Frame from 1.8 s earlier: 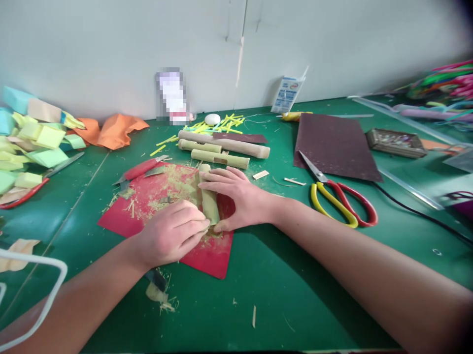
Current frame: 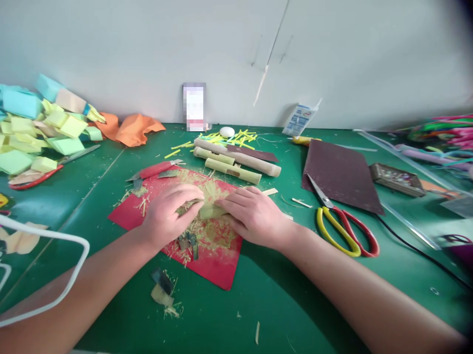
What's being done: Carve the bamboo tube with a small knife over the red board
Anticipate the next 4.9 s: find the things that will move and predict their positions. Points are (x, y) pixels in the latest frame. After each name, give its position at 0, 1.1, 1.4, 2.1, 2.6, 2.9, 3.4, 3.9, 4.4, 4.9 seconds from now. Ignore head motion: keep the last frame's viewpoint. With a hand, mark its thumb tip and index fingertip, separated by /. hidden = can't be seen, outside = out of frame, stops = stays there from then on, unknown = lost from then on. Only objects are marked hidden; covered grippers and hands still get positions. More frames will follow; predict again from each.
small dark sandpaper piece: (188, 206) (195, 199) (194, 205) (197, 205) (196, 207) (198, 208) (196, 199) (193, 200) (195, 200) (194, 204)
left hand: (201, 202)/(206, 199) (204, 201)/(204, 187) (208, 210)/(204, 206) (212, 209)/(203, 209) (212, 210)/(200, 212) (212, 209)/(202, 212) (208, 202)/(204, 199) (208, 202)/(204, 200) (208, 206)/(205, 201) (211, 209)/(203, 208)

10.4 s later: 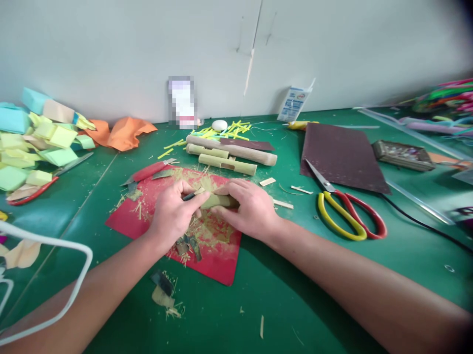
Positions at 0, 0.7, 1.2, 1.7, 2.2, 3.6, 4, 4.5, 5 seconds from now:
small dark sandpaper piece: (188, 197) (189, 197) (189, 205) (183, 193) (185, 193) (188, 205) (191, 209) (189, 209) (190, 204)
left hand: (208, 192)/(197, 199) (208, 194)/(196, 203) (210, 200)/(200, 207) (200, 191)/(194, 195) (200, 194)/(196, 195) (205, 201)/(207, 201) (209, 205)/(212, 205) (208, 202)/(209, 207) (206, 201)/(203, 211)

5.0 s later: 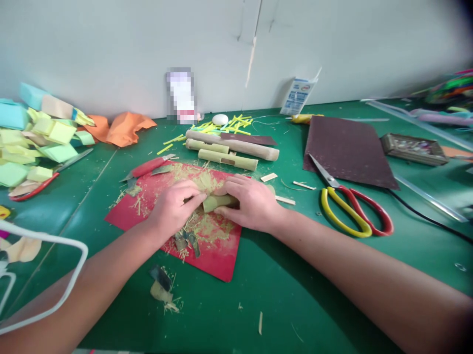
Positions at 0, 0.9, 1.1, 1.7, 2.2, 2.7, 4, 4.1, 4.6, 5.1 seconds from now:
small dark sandpaper piece: (189, 200) (184, 210) (192, 206) (195, 201) (188, 202) (182, 209) (194, 199) (183, 207) (194, 199) (196, 197)
left hand: (205, 197)/(203, 207) (205, 206)/(210, 205) (207, 204)/(212, 203) (206, 201)/(210, 203) (205, 201)/(206, 207) (207, 201)/(211, 206) (205, 199)/(203, 209) (205, 200)/(204, 208) stops

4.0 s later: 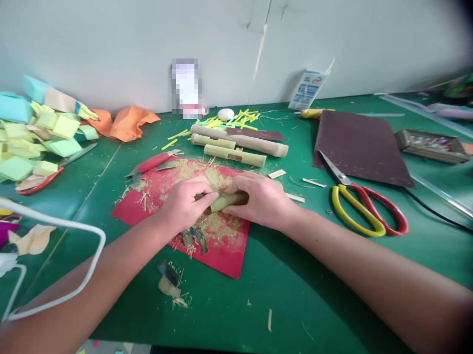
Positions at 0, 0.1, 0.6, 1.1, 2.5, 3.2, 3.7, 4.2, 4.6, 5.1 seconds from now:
short green bamboo tube: (239, 198) (237, 200) (239, 196) (238, 194) (235, 197) (237, 200) (241, 208) stops
small dark sandpaper piece: (200, 196) (189, 204) (200, 196) (203, 194) (189, 201) (183, 193) (190, 204) (193, 207) (195, 214) (189, 203)
left hand: (212, 196)/(210, 206) (212, 197)/(211, 205) (212, 196)/(212, 204) (214, 196)/(214, 205) (212, 194)/(213, 202) (202, 187)/(206, 187) (207, 198)/(212, 196) (211, 202)/(215, 201) (213, 212)/(219, 211) (206, 199)/(212, 197)
right hand: (226, 209)/(228, 196) (226, 208)/(228, 197) (224, 206)/(226, 196) (224, 207)/(226, 197) (224, 207)/(225, 195) (226, 210)/(226, 198) (232, 218)/(230, 205) (233, 219)/(230, 203) (232, 215)/(227, 200) (238, 214)/(232, 202)

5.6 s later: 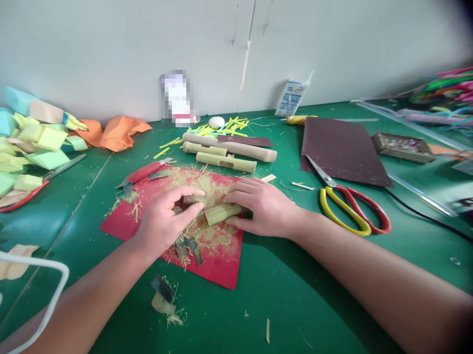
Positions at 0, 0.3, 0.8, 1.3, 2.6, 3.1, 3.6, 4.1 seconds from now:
small dark sandpaper piece: (193, 201) (198, 206) (198, 207) (199, 210) (199, 208) (197, 208) (207, 204) (203, 204)
left hand: (201, 204)/(202, 194) (206, 211)/(207, 197) (205, 213)/(210, 192) (208, 216)/(212, 198) (211, 215)/(216, 195) (212, 213)/(214, 191) (215, 212)/(217, 187) (212, 209)/(213, 201)
right hand: (230, 219)/(225, 206) (228, 219)/(222, 207) (225, 220)/(221, 208) (226, 223)/(216, 210) (234, 217)/(227, 203) stops

